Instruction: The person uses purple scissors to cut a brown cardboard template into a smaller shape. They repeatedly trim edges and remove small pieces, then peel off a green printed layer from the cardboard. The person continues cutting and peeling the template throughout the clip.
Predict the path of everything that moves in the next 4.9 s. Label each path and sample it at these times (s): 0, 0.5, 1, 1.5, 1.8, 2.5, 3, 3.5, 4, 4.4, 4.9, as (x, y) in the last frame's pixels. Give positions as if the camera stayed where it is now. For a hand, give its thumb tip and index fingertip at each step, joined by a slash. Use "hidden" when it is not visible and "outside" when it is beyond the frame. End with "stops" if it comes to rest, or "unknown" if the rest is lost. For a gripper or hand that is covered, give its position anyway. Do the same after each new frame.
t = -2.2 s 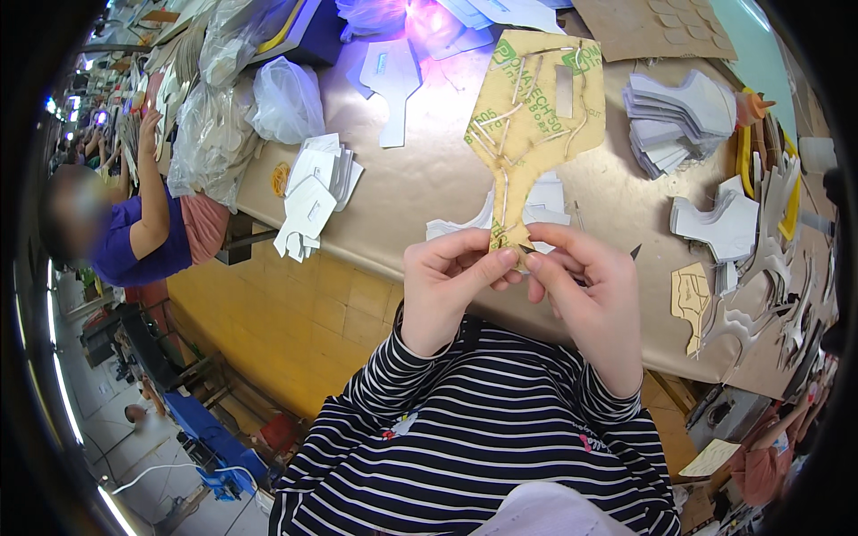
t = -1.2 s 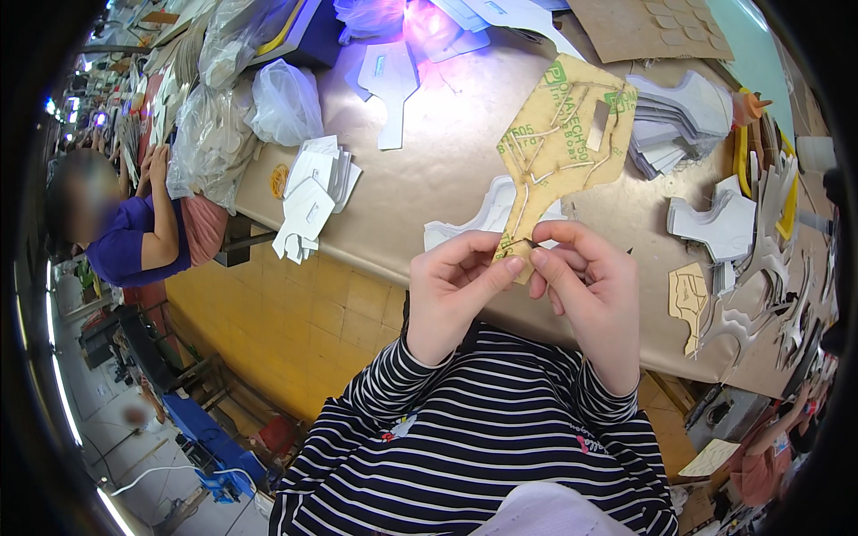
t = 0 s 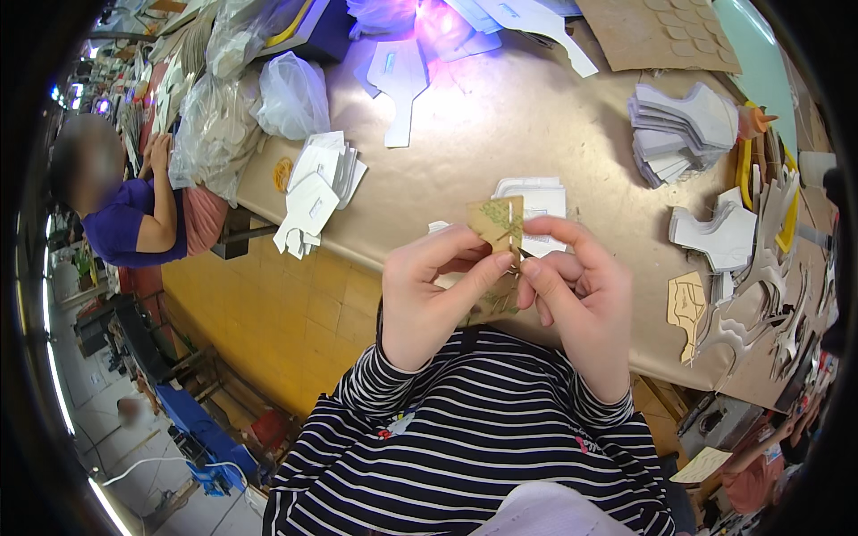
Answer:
brown cardboard template with green print: (493, 275) (505, 249) (501, 248) (497, 255) (498, 262) (500, 253) (501, 242) (502, 241) (473, 228) (467, 208) (460, 204)
slim purple cutting tool: (523, 268) (567, 290) (564, 291) (630, 301) (629, 294) (627, 305) (611, 312) (619, 309) (607, 294) (592, 283) (589, 276)
left hand: (503, 265)/(502, 239) (499, 260)/(498, 240) (497, 262)/(493, 244) (492, 260)/(490, 242) (495, 267)/(492, 250) (492, 261)/(491, 245) (489, 254)/(490, 239) (487, 252)/(488, 236) (469, 241)/(465, 232) (467, 223)/(466, 223) (459, 221)/(459, 224)
right hand: (528, 263)/(520, 235) (525, 265)/(523, 218) (524, 266)/(519, 216) (521, 265)/(516, 218) (521, 267)/(513, 223) (519, 270)/(514, 225) (519, 259)/(518, 220) (520, 262)/(514, 221) (502, 262)/(501, 217) (490, 247)/(493, 213) (490, 236)/(491, 214)

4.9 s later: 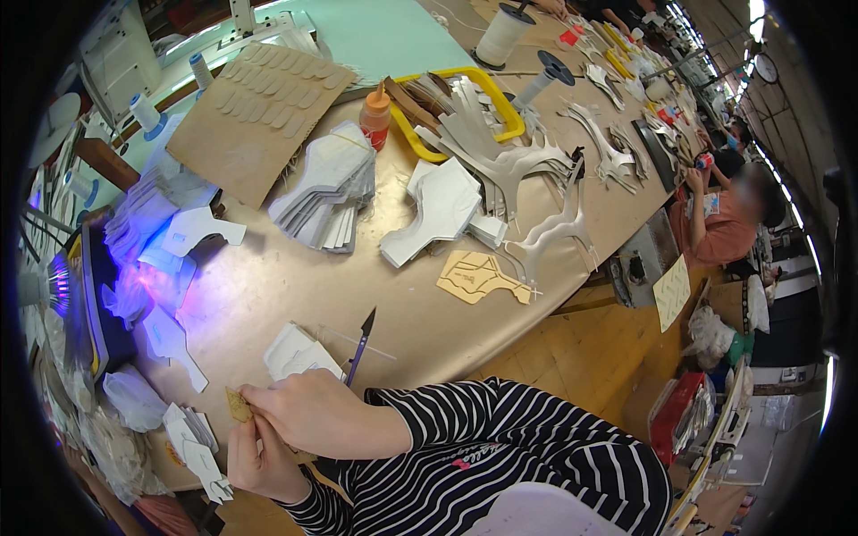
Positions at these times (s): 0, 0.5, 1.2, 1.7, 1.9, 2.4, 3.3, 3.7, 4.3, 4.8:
brown cardboard template with green print: (240, 406) (269, 400) (294, 432) (308, 444) (316, 451) (275, 431) (256, 419) (258, 419) (257, 433) (259, 437)
slim purple cutting tool: (354, 364) (360, 362) (332, 390) (320, 383) (316, 381) (304, 375) (341, 383) (340, 383) (332, 390) (328, 403)
left hand: (253, 413)/(253, 415) (276, 413)/(265, 410) (259, 402)/(258, 395) (278, 410)/(283, 406) (296, 415)/(301, 412) (337, 435)/(276, 378) (284, 407)/(273, 395) (281, 407)/(269, 394) (268, 409)/(259, 405) (269, 413)/(255, 411)
right hand: (265, 411)/(260, 395) (281, 399)/(257, 380) (301, 409)/(273, 385) (309, 398)/(284, 372) (302, 395)/(284, 376) (281, 357)/(272, 348) (296, 404)/(292, 400) (293, 403)/(295, 406) (279, 411)/(281, 415) (272, 414)/(275, 413)

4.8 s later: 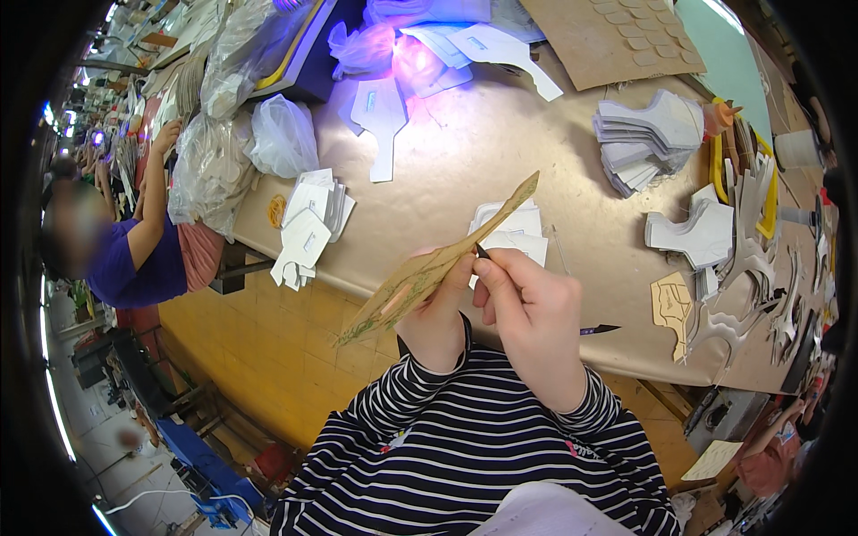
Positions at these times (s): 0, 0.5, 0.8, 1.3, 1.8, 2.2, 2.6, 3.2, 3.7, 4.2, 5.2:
brown cardboard template with green print: (426, 273) (423, 269) (431, 275) (408, 273) (396, 274) (412, 281) (486, 370) (511, 376) (529, 344) (505, 341) (495, 370)
slim purple cutting tool: (547, 306) (549, 294) (555, 297) (570, 310) (516, 289) (516, 293) hidden hidden hidden hidden (588, 304)
left hand: (462, 262)/(448, 247) (464, 257)/(457, 241) (471, 257)/(467, 246) (449, 256)/(438, 250) (441, 258)/(427, 244) (439, 262)/(428, 248) (493, 332)/(490, 302) (488, 323)/(509, 311) (496, 312)/(520, 291) (503, 300)/(514, 294) (515, 323)/(525, 328)
right hand: (480, 267)/(478, 268) (481, 268)/(468, 253) (490, 271)/(470, 234) (470, 266)/(456, 233) (466, 269)/(446, 237) (466, 277)/(442, 243) (508, 304)/(506, 240) (532, 310)/(510, 287) (545, 290)/(527, 272) (522, 310)/(514, 301) (525, 333)/(521, 324)

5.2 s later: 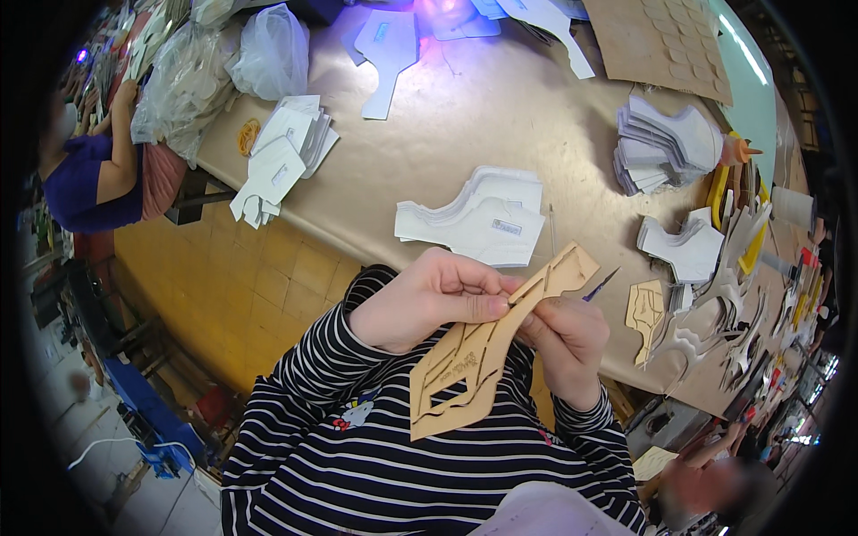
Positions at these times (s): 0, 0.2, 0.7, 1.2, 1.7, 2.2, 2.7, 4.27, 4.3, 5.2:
brown cardboard template with green print: (477, 351) (480, 353) (475, 357) (450, 347) (454, 331) (503, 340) (487, 341) (498, 358) (496, 361) (463, 369)
slim purple cutting tool: (587, 297) (588, 300) (585, 304) (571, 316) (601, 302) (583, 294) (601, 287) hidden hidden (597, 290)
left hand: (508, 303)/(515, 310) (509, 302)/(520, 310) (496, 310)/(516, 306) (487, 291)/(521, 300) (483, 272)/(519, 280) (515, 286)/(529, 291) (511, 276)/(533, 286) (530, 302)/(530, 325) (529, 300)/(529, 324) (511, 312)/(518, 329)
right hand: (516, 315)/(511, 305) (516, 313)/(510, 297) (507, 324)/(500, 304) (518, 310)/(501, 282) (515, 296)/(500, 269) (527, 293)/(516, 271) (528, 296)/(518, 279) (542, 299)/(575, 236) (541, 299)/(579, 232) (520, 322)/(513, 289)

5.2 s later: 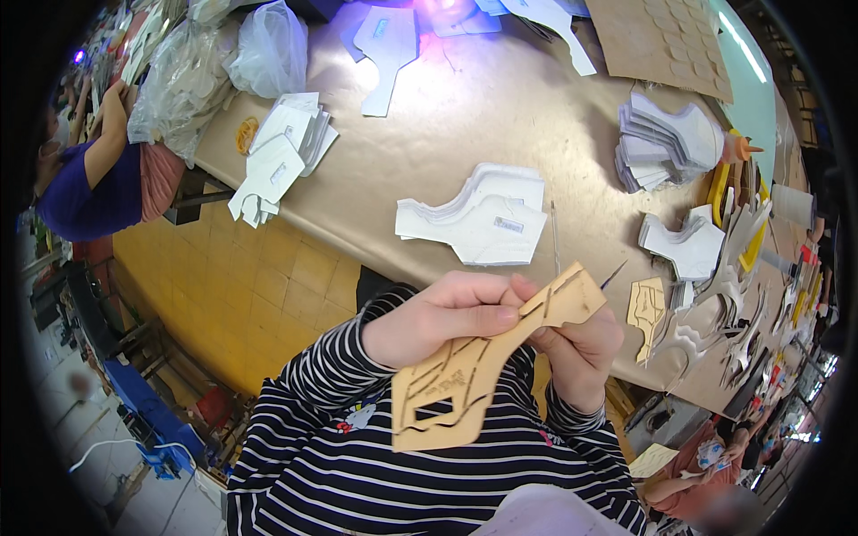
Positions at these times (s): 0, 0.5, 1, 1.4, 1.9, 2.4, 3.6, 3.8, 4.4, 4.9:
brown cardboard template with green print: (466, 368) (478, 352) (472, 357) (498, 361) (501, 357) (504, 361) (498, 290) (503, 299) (502, 285) (478, 257)
slim purple cutting tool: (601, 288) (598, 289) (595, 290) (597, 288) (599, 285) hidden (577, 272) (555, 269) (568, 252) (566, 239)
left hand: (515, 311)/(521, 328) (510, 289)/(544, 295) (516, 291)/(545, 293) (525, 295)/(535, 316) (522, 294)/(547, 302) (524, 297)/(535, 316) (506, 255)/(499, 255) (514, 274)/(503, 267) (490, 238)/(539, 259) (418, 191)/(531, 231)
right hand: (523, 321)/(517, 287) (524, 302)/(513, 278) (530, 296)/(519, 268) (542, 295)/(527, 276) (538, 297)/(529, 285) (542, 292)/(526, 288) (569, 276)/(564, 222) (557, 273)/(543, 238) (568, 256)/(548, 240) (566, 245)/(548, 224)

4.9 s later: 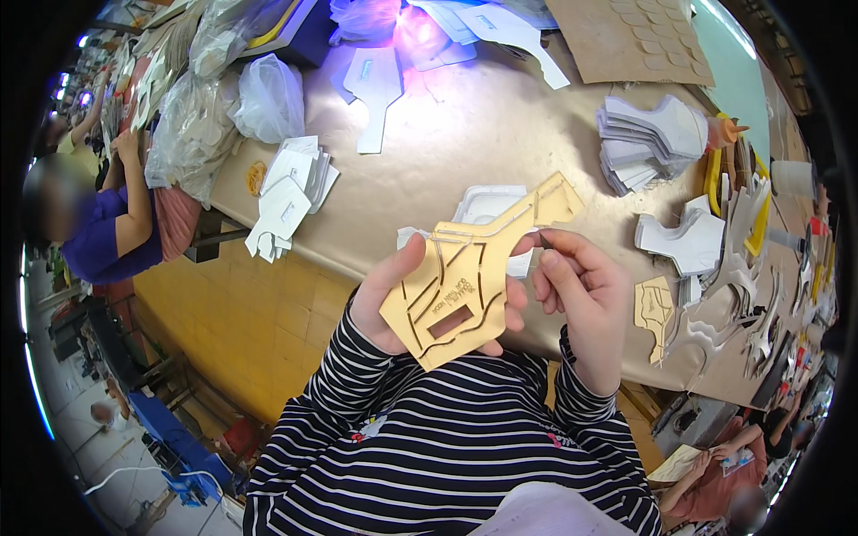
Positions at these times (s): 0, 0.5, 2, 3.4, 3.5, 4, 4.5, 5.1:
brown cardboard template with green print: (465, 275) (484, 285) (496, 333) (483, 342) (484, 346) (499, 360) (485, 352) (488, 354)
slim purple cutting tool: (550, 249) (567, 300) (560, 298) (549, 292) (548, 298) hidden hidden hidden
left hand: (404, 220)/(516, 246) (481, 266)/(505, 251) (493, 346)/(499, 324) (484, 323)/(496, 330) (486, 326)/(494, 336) (495, 335)/(494, 343) (484, 320)/(497, 328) (490, 333)/(501, 334)
right hand: (549, 255)/(532, 237) (522, 285)/(513, 268) (504, 346)/(499, 334) (501, 346)/(493, 337) (501, 346)/(494, 337) (523, 323)/(520, 317) (507, 339)/(499, 336) (505, 342)/(495, 342)

